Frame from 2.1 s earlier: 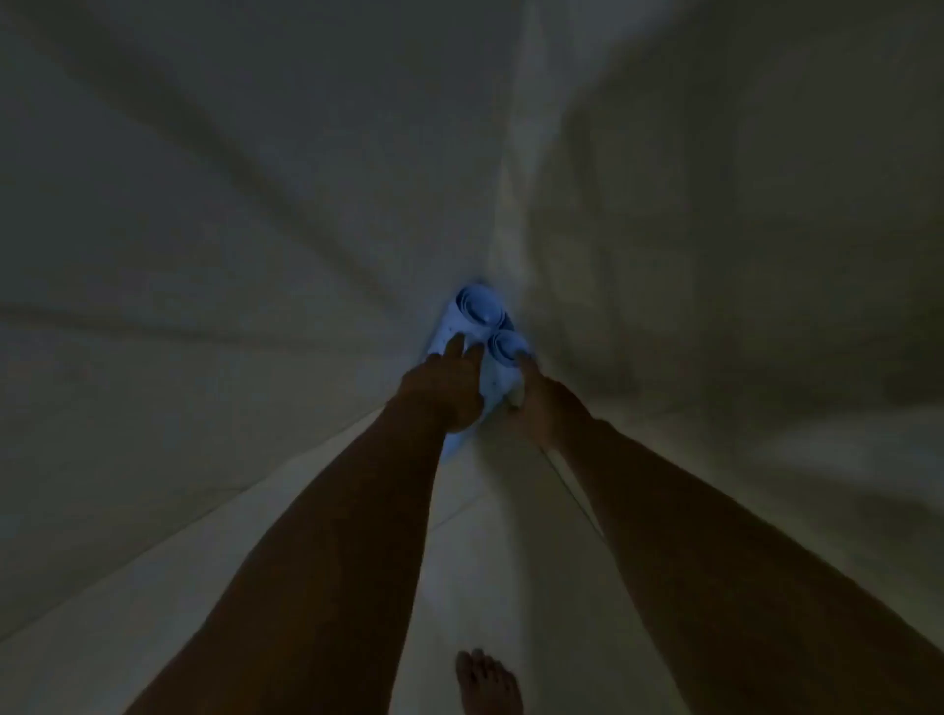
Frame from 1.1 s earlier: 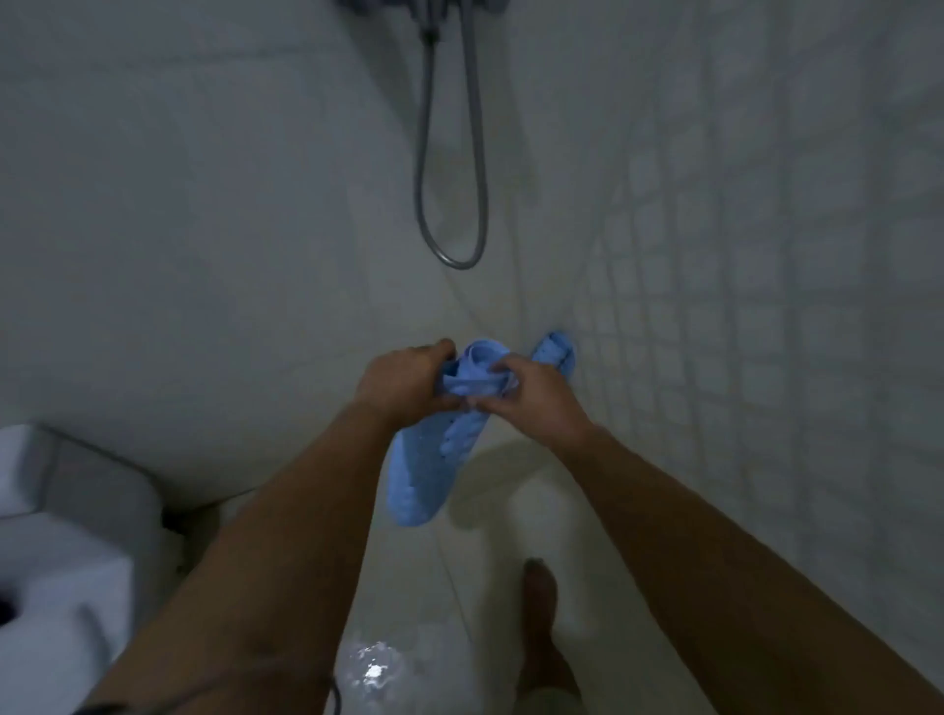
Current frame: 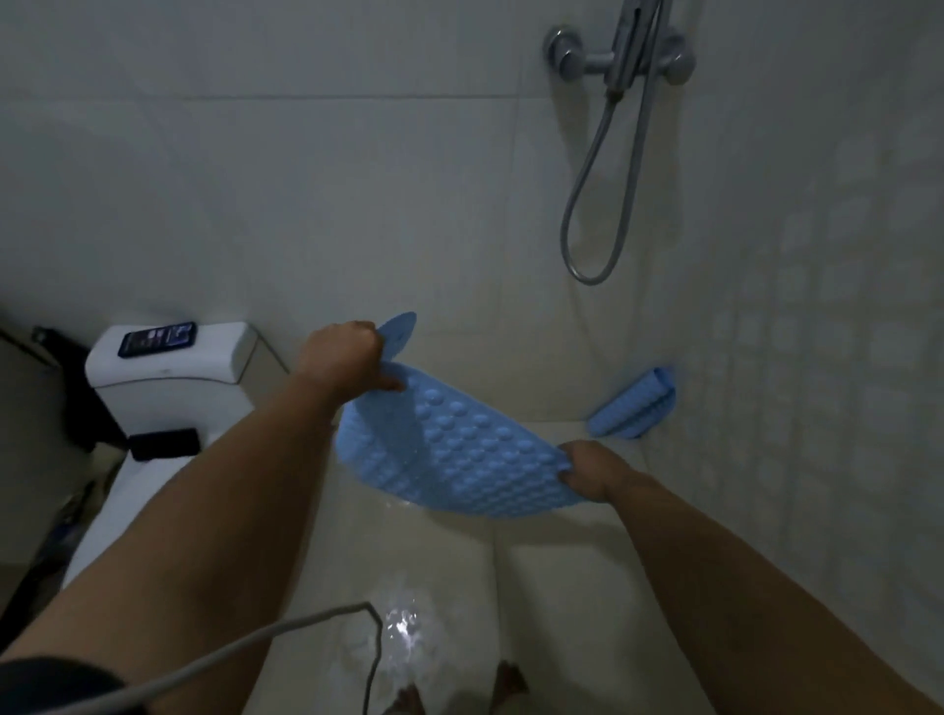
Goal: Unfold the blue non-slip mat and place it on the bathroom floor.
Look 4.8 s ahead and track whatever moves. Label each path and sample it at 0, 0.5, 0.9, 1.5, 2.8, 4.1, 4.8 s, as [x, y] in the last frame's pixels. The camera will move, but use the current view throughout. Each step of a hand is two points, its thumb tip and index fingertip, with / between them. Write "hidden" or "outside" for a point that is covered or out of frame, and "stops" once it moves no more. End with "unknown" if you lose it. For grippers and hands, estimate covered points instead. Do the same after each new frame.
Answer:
blue non-slip bath mat: [454, 447] [450, 521] [459, 522] stops
left hand: [406, 386]/[365, 357] [374, 488]/[342, 477] [414, 478]/[393, 460] [440, 511]/[423, 491] [417, 494]/[401, 474] [394, 485]/[389, 475] [390, 484]/[382, 474]
right hand: [560, 472]/[563, 474] [538, 524]/[551, 524] [504, 474]/[511, 454] [457, 508]/[487, 486] [433, 485]/[446, 470] [404, 491]/[412, 474] [401, 492]/[411, 473]

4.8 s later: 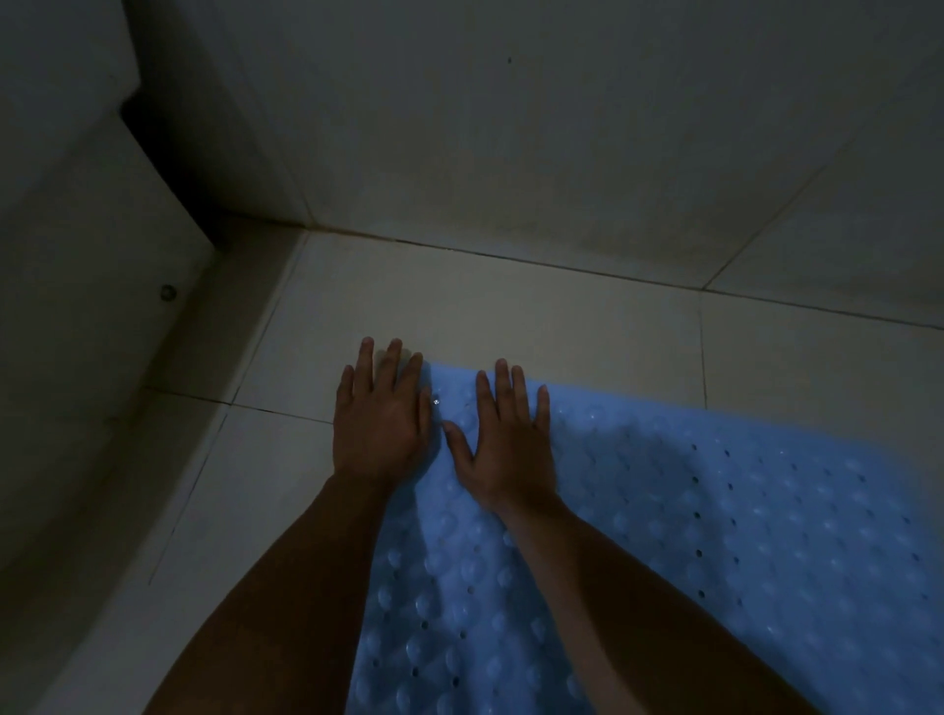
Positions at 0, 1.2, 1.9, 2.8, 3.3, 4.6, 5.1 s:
left hand: [424, 389]/[408, 357] [623, 461]/[589, 399] [607, 411]/[582, 392] [591, 409]/[577, 374] [660, 436]/[639, 396] [779, 485]/[752, 432] [740, 452]/[723, 412]
right hand: [452, 420]/[486, 373] [675, 422]/[665, 395] [651, 415]/[646, 401] [594, 443]/[623, 398] [713, 393]/[711, 362] [846, 468]/[835, 445] [741, 472]/[769, 432]

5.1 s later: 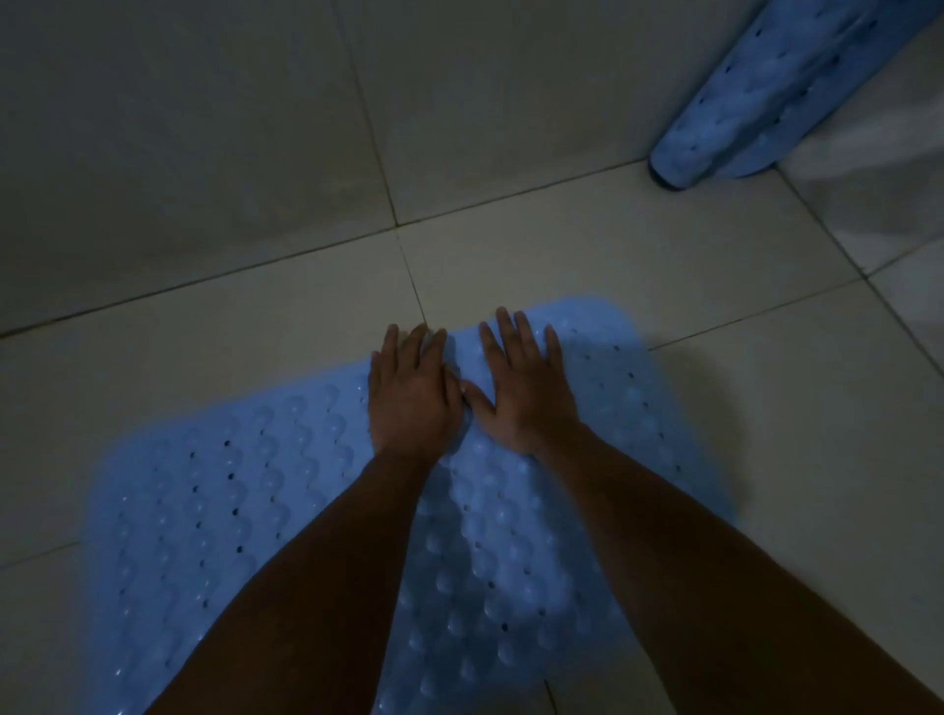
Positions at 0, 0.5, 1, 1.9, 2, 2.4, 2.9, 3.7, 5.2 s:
left hand: [443, 369]/[433, 337] [441, 354]/[429, 327] [432, 346]/[420, 320] [625, 371]/[586, 322] [631, 364]/[587, 317] [626, 361]/[588, 313] [565, 301]/[564, 300] [547, 350]/[533, 327] [637, 403]/[590, 352]
right hand: [468, 382]/[490, 332] [463, 386]/[488, 330] [471, 372]/[484, 327] [647, 303]/[630, 301] [660, 291]/[643, 290] [685, 324]/[670, 322] [574, 380]/[603, 324] [569, 387]/[605, 330] [616, 327]/[620, 317]

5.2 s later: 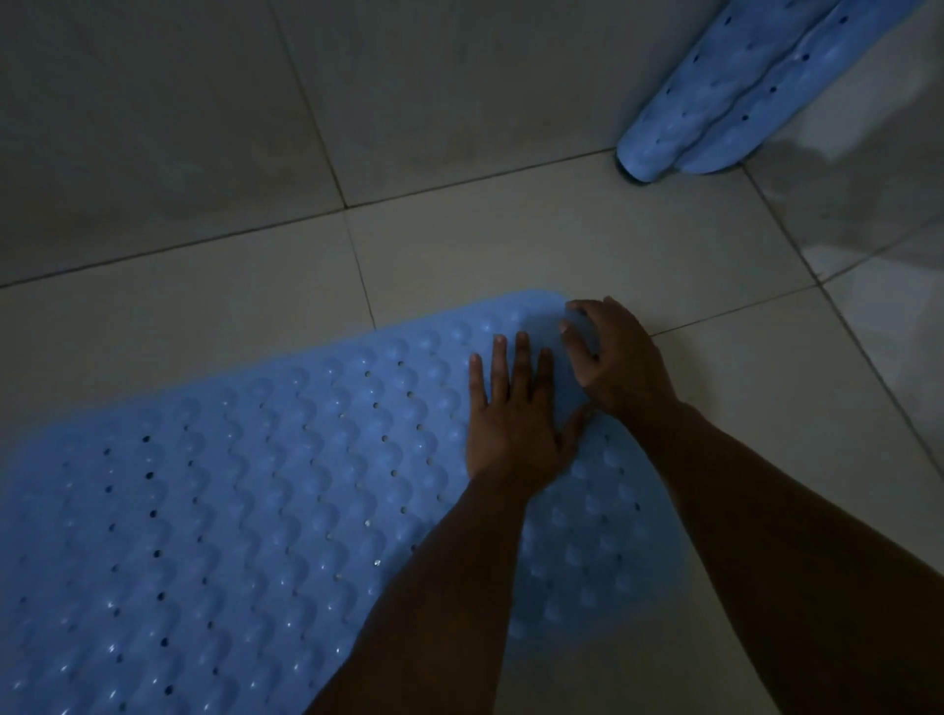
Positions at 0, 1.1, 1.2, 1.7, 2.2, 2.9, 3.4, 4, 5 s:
left hand: [583, 405]/[540, 349] [375, 392]/[364, 360] [376, 390]/[364, 358] [363, 393]/[351, 361] [454, 430]/[421, 374] [465, 438]/[426, 378] [354, 441]/[347, 397] [236, 482]/[231, 440] [306, 474]/[282, 420]
right hand: [566, 326]/[573, 314] [431, 434]/[454, 371] [432, 438]/[456, 374] [432, 432]/[453, 370] [480, 372]/[476, 336] [476, 361]/[470, 330] [411, 381]/[417, 363] [289, 493]/[322, 421] [310, 392]/[333, 394]

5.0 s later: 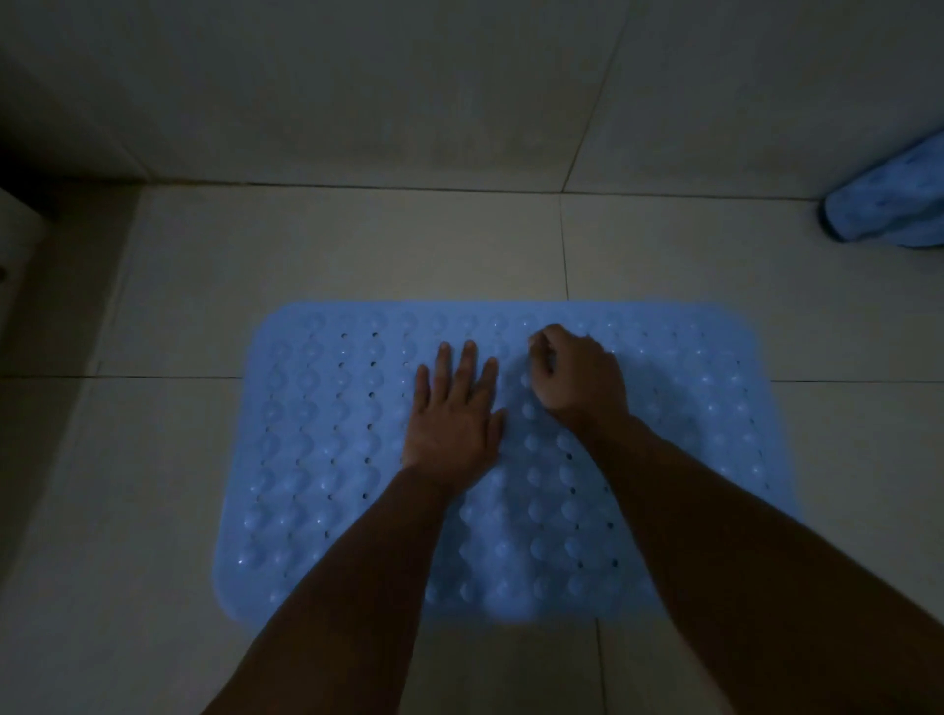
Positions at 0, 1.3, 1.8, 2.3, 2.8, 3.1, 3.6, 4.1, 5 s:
left hand: [503, 406]/[487, 356] [413, 358]/[404, 350] [334, 390]/[325, 355] [300, 387]/[291, 357] [307, 415]/[297, 380] [397, 408]/[382, 367] [417, 415]/[389, 365] [414, 408]/[392, 361] [212, 438]/[212, 408]
right hand: [536, 339]/[538, 348] [497, 352]/[495, 349] [370, 424]/[400, 369] [375, 426]/[403, 373] [366, 410]/[394, 365] [417, 331]/[426, 314] [456, 332]/[458, 321] [450, 352]/[455, 339] [268, 447]/[308, 378]

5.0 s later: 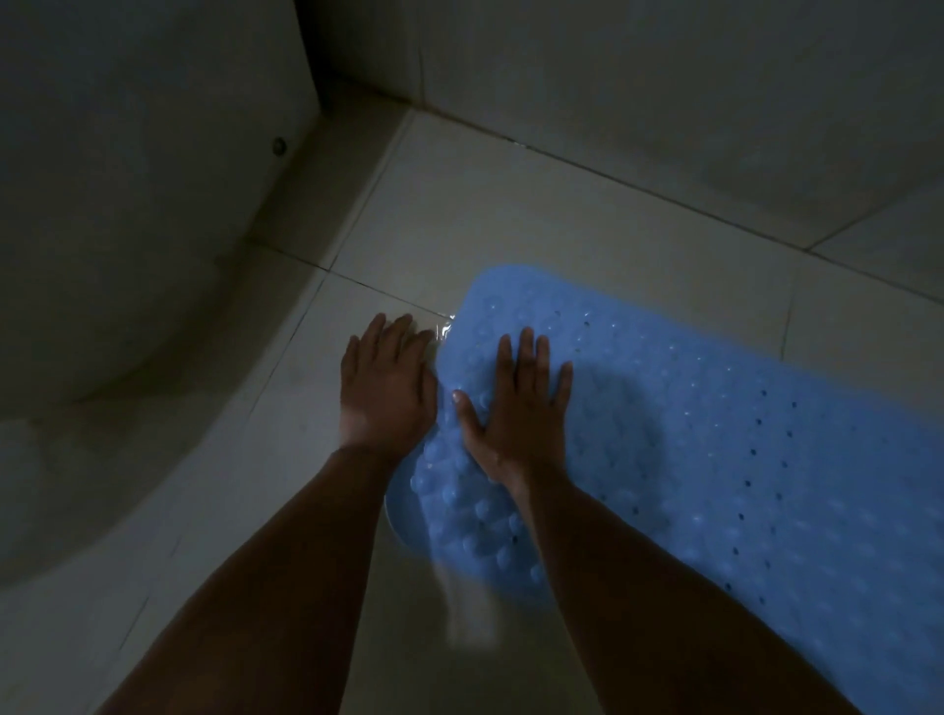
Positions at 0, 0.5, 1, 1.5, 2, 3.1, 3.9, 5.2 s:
left hand: [426, 365]/[422, 336] [415, 366]/[410, 334] [535, 405]/[510, 340] [523, 401]/[512, 343] [519, 407]/[507, 350] [523, 439]/[504, 389] [505, 405]/[492, 371] [657, 495]/[646, 440]
right hand: [463, 392]/[511, 340] [455, 389]/[501, 339] [594, 333]/[589, 335] [616, 314]/[609, 323] [612, 332]/[607, 338] [582, 391]/[583, 385] [498, 460]/[540, 408] [742, 455]/[770, 410]

